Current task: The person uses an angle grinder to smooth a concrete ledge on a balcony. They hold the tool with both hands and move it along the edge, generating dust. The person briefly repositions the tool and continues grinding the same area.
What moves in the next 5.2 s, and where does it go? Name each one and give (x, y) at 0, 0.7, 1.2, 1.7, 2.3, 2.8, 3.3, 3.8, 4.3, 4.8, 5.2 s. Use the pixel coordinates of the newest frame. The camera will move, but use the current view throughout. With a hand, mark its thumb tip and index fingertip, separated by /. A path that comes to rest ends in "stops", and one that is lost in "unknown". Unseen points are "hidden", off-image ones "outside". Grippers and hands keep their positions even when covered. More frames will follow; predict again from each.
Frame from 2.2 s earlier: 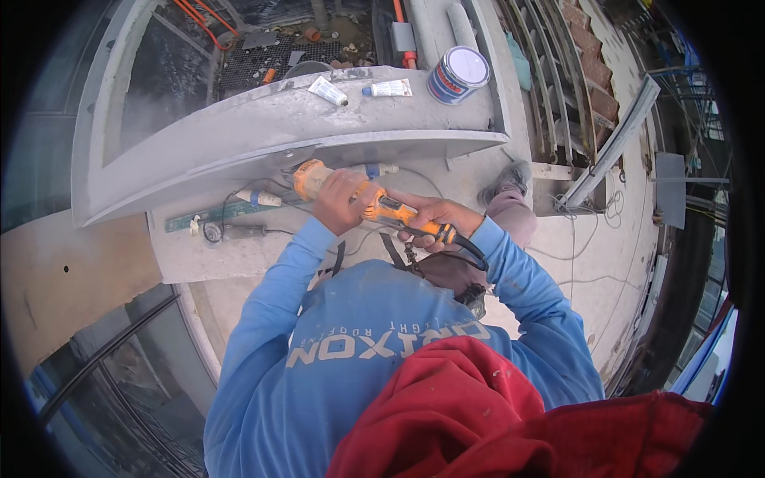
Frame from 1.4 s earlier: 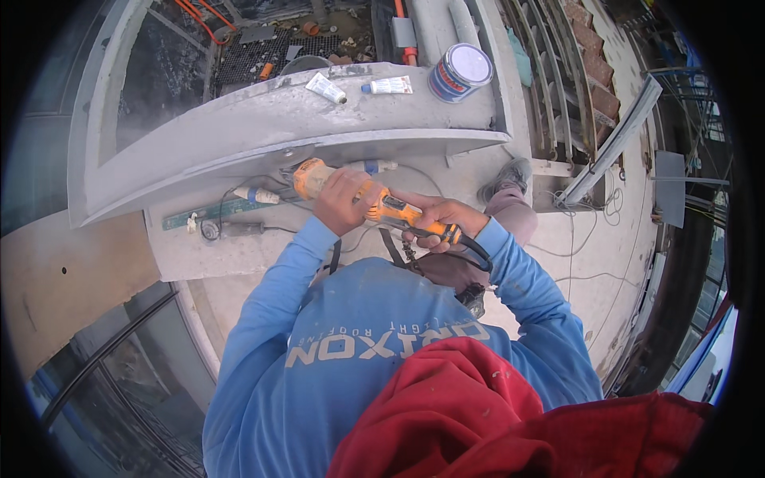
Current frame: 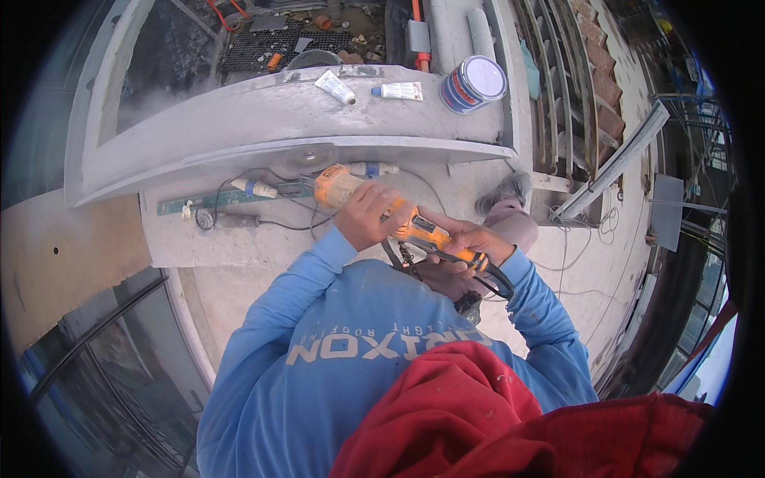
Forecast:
orange angle grinder: (390, 212) (394, 212) (375, 202) (397, 213) (390, 208) (396, 210) (392, 206) (392, 206) (406, 212) (389, 201) (406, 211)
left hand: (394, 214)/(409, 204) (398, 215)/(414, 205) (381, 204)/(395, 194) (402, 217)/(418, 207) (397, 212)/(412, 203) (402, 216)/(417, 207) (398, 210)/(411, 200) (399, 211)/(413, 201) (414, 218)/(428, 208) (395, 205)/(407, 195) (410, 216)/(426, 207)
right hand: (450, 250)/(415, 212) (453, 253)/(420, 214) (432, 236)/(401, 201) (457, 253)/(425, 215) (449, 248)/(419, 210) (457, 252)/(423, 213) (450, 246)/(419, 208) (452, 244)/(420, 208) (469, 256)/(435, 215) (445, 235)/(415, 202) (464, 251)/(433, 214)

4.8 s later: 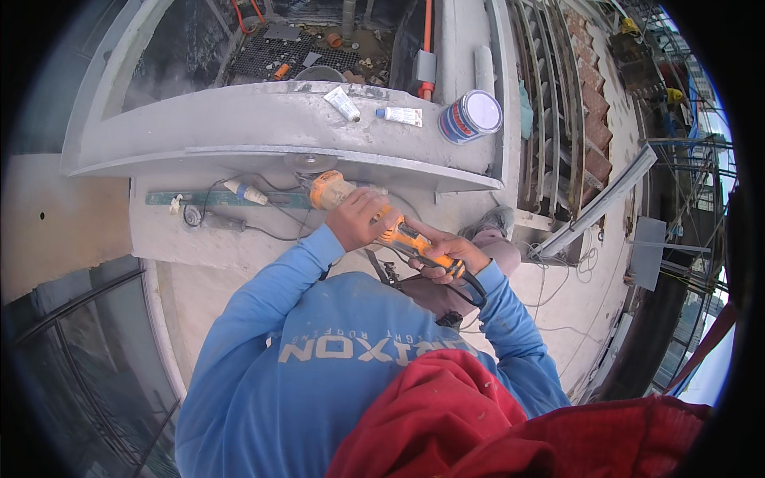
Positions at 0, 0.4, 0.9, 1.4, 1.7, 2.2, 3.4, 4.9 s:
orange angle grinder: (378, 217) (394, 229) (388, 224) (381, 221) (389, 226) stops
left hand: (383, 222)/(396, 213) (397, 234)/(413, 226) (393, 229)/(407, 221) (388, 226)/(402, 217) (394, 230)/(409, 221) stops
right hand: (429, 254)/(402, 221) (446, 270)/(418, 234) (441, 264)/(412, 229) (434, 258)/(406, 225) (441, 265)/(413, 230) stops

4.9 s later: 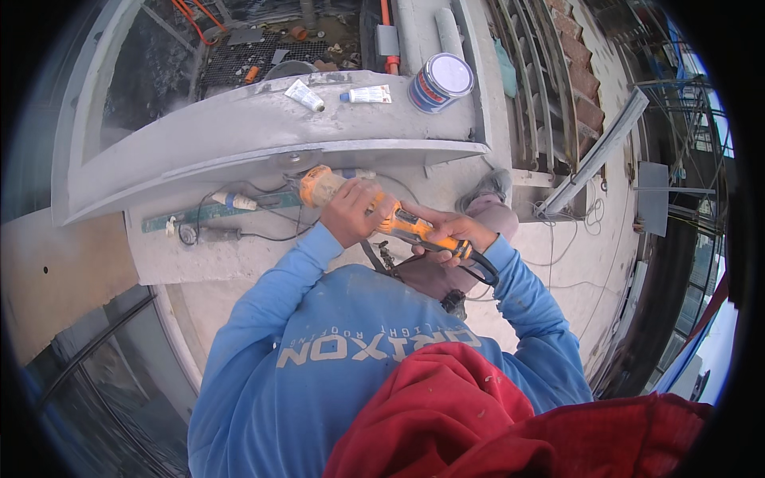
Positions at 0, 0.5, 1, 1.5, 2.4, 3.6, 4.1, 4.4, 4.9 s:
orange angle grinder: (374, 209) (381, 214) (386, 216) (378, 209) (383, 211) (378, 204) (406, 215) (385, 204) (409, 215)
left hand: (378, 210)/(393, 198) (386, 215)/(401, 203) (388, 215)/(405, 203) (380, 209)/(397, 196) (386, 211)/(402, 199) (383, 205)/(397, 193) (413, 217)/(427, 208) (391, 207)/(404, 197) (418, 218)/(432, 206)
right hand: (432, 238)/(400, 207) (440, 242)/(409, 212) (443, 243)/(411, 213) (435, 236)/(402, 205) (440, 237)/(407, 209) (434, 229)/(403, 202) (469, 246)/(433, 214) (445, 231)/(410, 203) (473, 245)/(437, 214)

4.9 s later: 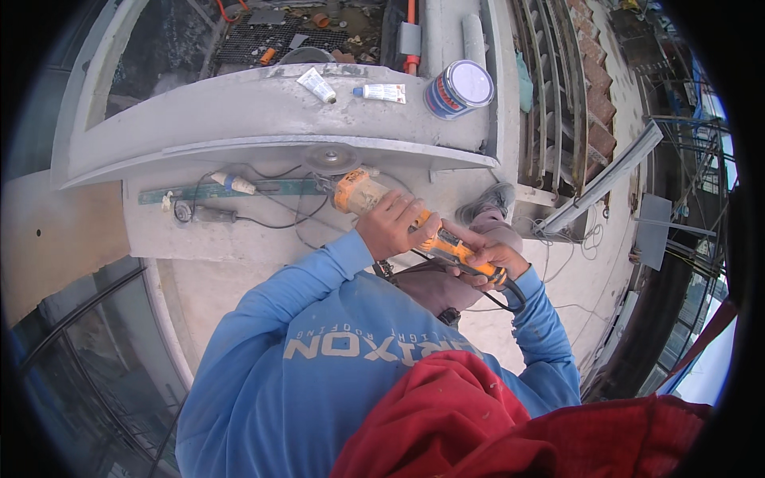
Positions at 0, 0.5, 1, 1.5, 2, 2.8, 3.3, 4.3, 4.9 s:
orange angle grinder: (410, 222) (387, 206) (410, 220) (393, 210) (405, 217) (416, 226) (394, 210) (395, 207) (405, 218)
left hand: (419, 226)/(434, 217) (395, 211)/(409, 203) (420, 225)/(436, 216) (403, 214)/(419, 204) (415, 223)/(431, 213) (423, 232)/(440, 224) (399, 215)/(414, 205) (402, 213)/(416, 203) (414, 222)/(430, 213)
right hand: (471, 262)/(438, 225) (447, 243)/(414, 209) (473, 261)/(440, 222) (455, 248)/(424, 212) (469, 258)/(435, 220) (475, 270)/(444, 229) (449, 246)/(419, 213) (451, 246)/(421, 212) (465, 257)/(434, 220)

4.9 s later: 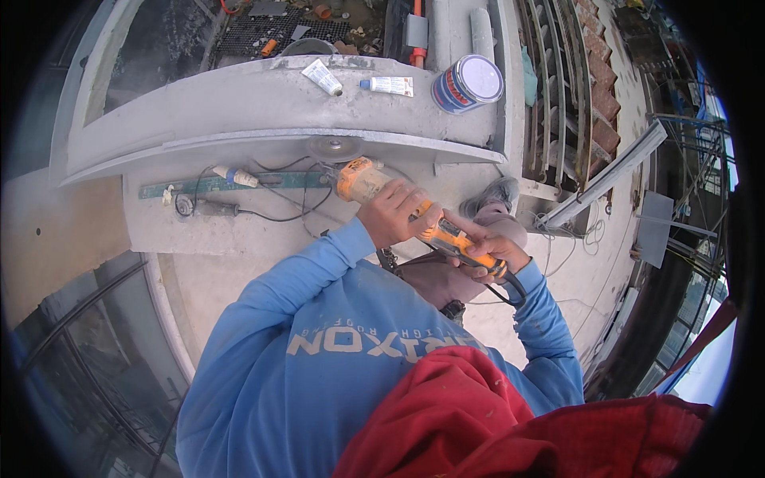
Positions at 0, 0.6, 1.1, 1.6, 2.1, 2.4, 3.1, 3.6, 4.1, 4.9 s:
orange angle grinder: (411, 212) (427, 223) (407, 203) (428, 220) (408, 207) (431, 220) (412, 206) (431, 220) (423, 215) (432, 218)
left hand: (420, 216)/(437, 207) (437, 228)/(454, 218) (411, 208)/(428, 200) (434, 224)/(453, 216) (414, 212)/(430, 203) (437, 226)/(456, 217) (412, 210)/(430, 199) (431, 221)/(452, 213) (426, 220)/(445, 210) (435, 224)/(457, 214)
right hand: (472, 252)/(440, 214) (488, 264)/(456, 224) (463, 242)/(434, 208) (485, 261)/(454, 223) (460, 244)/(434, 211) (487, 263)/(456, 225) (463, 242)/(434, 209) (482, 258)/(452, 221) (477, 253)/(445, 218) (488, 257)/(455, 220)

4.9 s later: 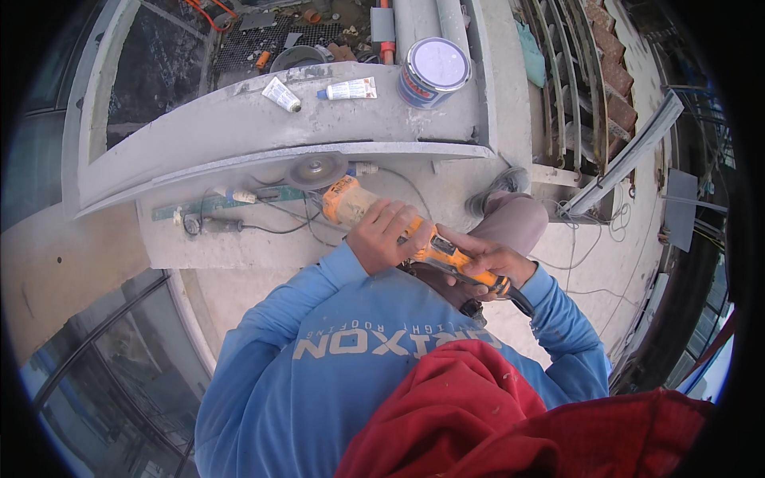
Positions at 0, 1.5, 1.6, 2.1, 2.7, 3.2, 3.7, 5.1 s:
orange angle grinder: (404, 231) (412, 229) (415, 230) (302, 237) (178, 307) (154, 313) (147, 284) (264, 206)
left hand: (410, 236)/(429, 225) (418, 233)/(437, 222) (421, 233)/(440, 223) (308, 233)/(310, 221) (192, 292)/(177, 292) (166, 297)/(150, 303) (129, 284)/(151, 255) (218, 210)/(232, 177)
right hand: (468, 271)/(434, 229) (479, 269)/(441, 229) (481, 268)/(444, 228) (351, 263)/(323, 227) (201, 338)/(189, 294) (177, 365)/(166, 316) (182, 356)/(176, 290) (471, 109)/(482, 83)

